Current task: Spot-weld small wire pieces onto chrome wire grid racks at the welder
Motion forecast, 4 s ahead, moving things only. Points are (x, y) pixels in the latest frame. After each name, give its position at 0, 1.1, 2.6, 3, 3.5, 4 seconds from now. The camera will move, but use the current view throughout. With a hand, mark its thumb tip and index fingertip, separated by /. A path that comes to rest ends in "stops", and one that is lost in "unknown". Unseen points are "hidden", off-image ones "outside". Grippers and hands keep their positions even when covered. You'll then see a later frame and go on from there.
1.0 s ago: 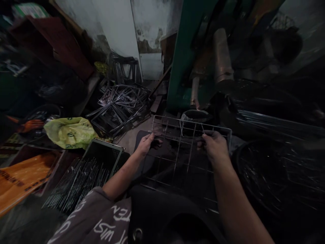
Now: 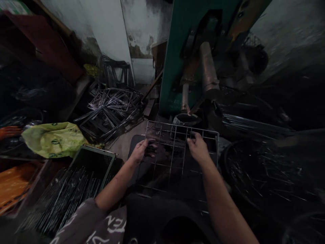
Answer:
chrome wire grid rack: (179, 164) (180, 153) (182, 150) (193, 154) (196, 151) (196, 152)
small rectangular wire loop: (194, 135) (195, 125) (193, 122) (193, 126) (197, 123) (197, 124)
left hand: (148, 139)/(154, 140) (148, 132)/(154, 134) (151, 130)/(157, 132) (163, 130)/(169, 132) (167, 127)/(172, 130) (167, 127)/(172, 130)
right hand: (188, 139)/(190, 133) (190, 130)/(192, 124) (190, 126)/(190, 121) (204, 131)/(208, 127) (207, 129)/(211, 123) (207, 129)/(211, 124)

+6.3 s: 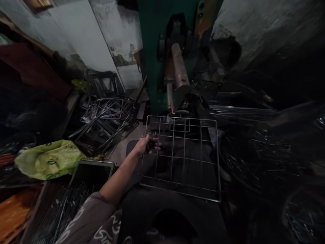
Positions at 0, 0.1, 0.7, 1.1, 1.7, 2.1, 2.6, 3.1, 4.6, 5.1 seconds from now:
chrome wire grid rack: (181, 155) (183, 154) (181, 156) (181, 155) (184, 152) (185, 147) (184, 147) (172, 146) (175, 145) (173, 152)
small rectangular wire loop: (180, 125) (182, 125) (178, 125) (178, 125) (181, 122) (181, 117) (180, 117) (166, 120) (166, 119) (167, 125)
left hand: (149, 135)/(157, 140) (151, 134)/(159, 139) (150, 135)/(158, 141) (150, 135)/(158, 141) (153, 131)/(162, 137) (154, 127)/(163, 132) (152, 129)/(161, 133) (140, 135)/(147, 138) (141, 134)/(147, 136) (140, 139)/(147, 142)

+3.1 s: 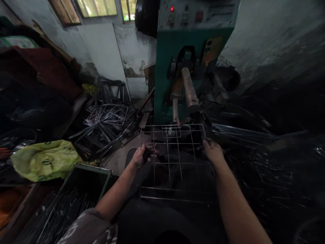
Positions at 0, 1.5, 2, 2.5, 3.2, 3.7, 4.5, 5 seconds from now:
chrome wire grid rack: (176, 159) (179, 158) (177, 166) (180, 166) (179, 165) (179, 164) (180, 162) (182, 155)
small rectangular wire loop: (172, 132) (172, 132) (173, 138) (176, 138) (176, 138) (177, 138) (178, 133) (180, 128)
straight wire rod: hidden hidden hidden (236, 175) (176, 163) (176, 163) (178, 159) (179, 152)
left hand: (146, 144)/(152, 148) (146, 143)/(152, 146) (145, 148)/(151, 152) (149, 147)/(156, 151) (148, 147)/(156, 150) (148, 146)/(156, 150) (149, 143)/(156, 148) (151, 135)/(158, 140)

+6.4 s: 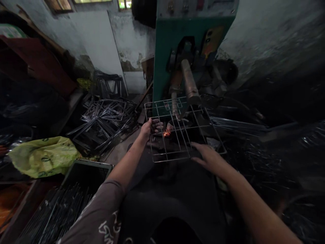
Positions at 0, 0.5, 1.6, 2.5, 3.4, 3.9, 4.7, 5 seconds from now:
chrome wire grid rack: (181, 129) (173, 111) (168, 106) hidden (147, 126) (166, 134) (172, 138) (174, 138)
small rectangular wire loop: (173, 105) (166, 91) (162, 88) hidden hidden hidden hidden hidden
straight wire rod: (180, 128) (174, 109) (169, 105) hidden hidden hidden hidden hidden
left hand: (151, 119)/(158, 119) (145, 104)/(152, 104) (145, 100)/(144, 100) unknown
right hand: (194, 156)/(190, 145) (190, 127)/(186, 118) (210, 136)/(212, 129) outside unknown

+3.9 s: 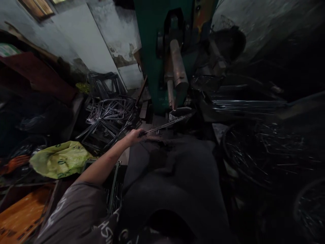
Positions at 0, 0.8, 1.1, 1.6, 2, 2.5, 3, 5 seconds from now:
chrome wire grid rack: (164, 127) (169, 130) (170, 130) (165, 126) (163, 123) (164, 120) (165, 121) (170, 119)
small bent wire hook: hidden hidden (187, 132) (176, 120) (174, 117) (175, 114) (176, 114) (180, 109)
left hand: (145, 136)/(145, 135) (147, 139)/(149, 138) (150, 137)/(150, 137) (146, 135)/(147, 134) (145, 132)/(146, 131) (147, 129)/(147, 129) (147, 129)/(148, 129) (153, 129)/(150, 132)

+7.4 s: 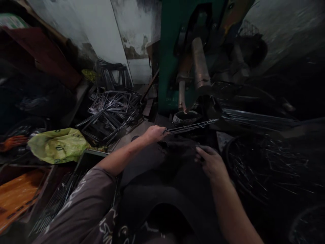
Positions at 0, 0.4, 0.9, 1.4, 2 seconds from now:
chrome wire grid rack: (190, 127) (196, 122) (197, 119) (199, 113) (196, 113)
small bent wire hook: (202, 126) (210, 121) (210, 117) (212, 109) (211, 105)
small bent wire hook: (198, 145) (180, 127) (181, 125) (184, 120) (184, 117)
left hand: (168, 133)/(162, 134) (172, 131)/(167, 132) (174, 128)/(169, 130) (178, 122)/(173, 125) (179, 120)/(174, 123)
right hand: (196, 148)/(198, 148) (180, 127)/(183, 127) (181, 126)/(186, 126) (184, 120)/(189, 122) (185, 117)/(190, 118)

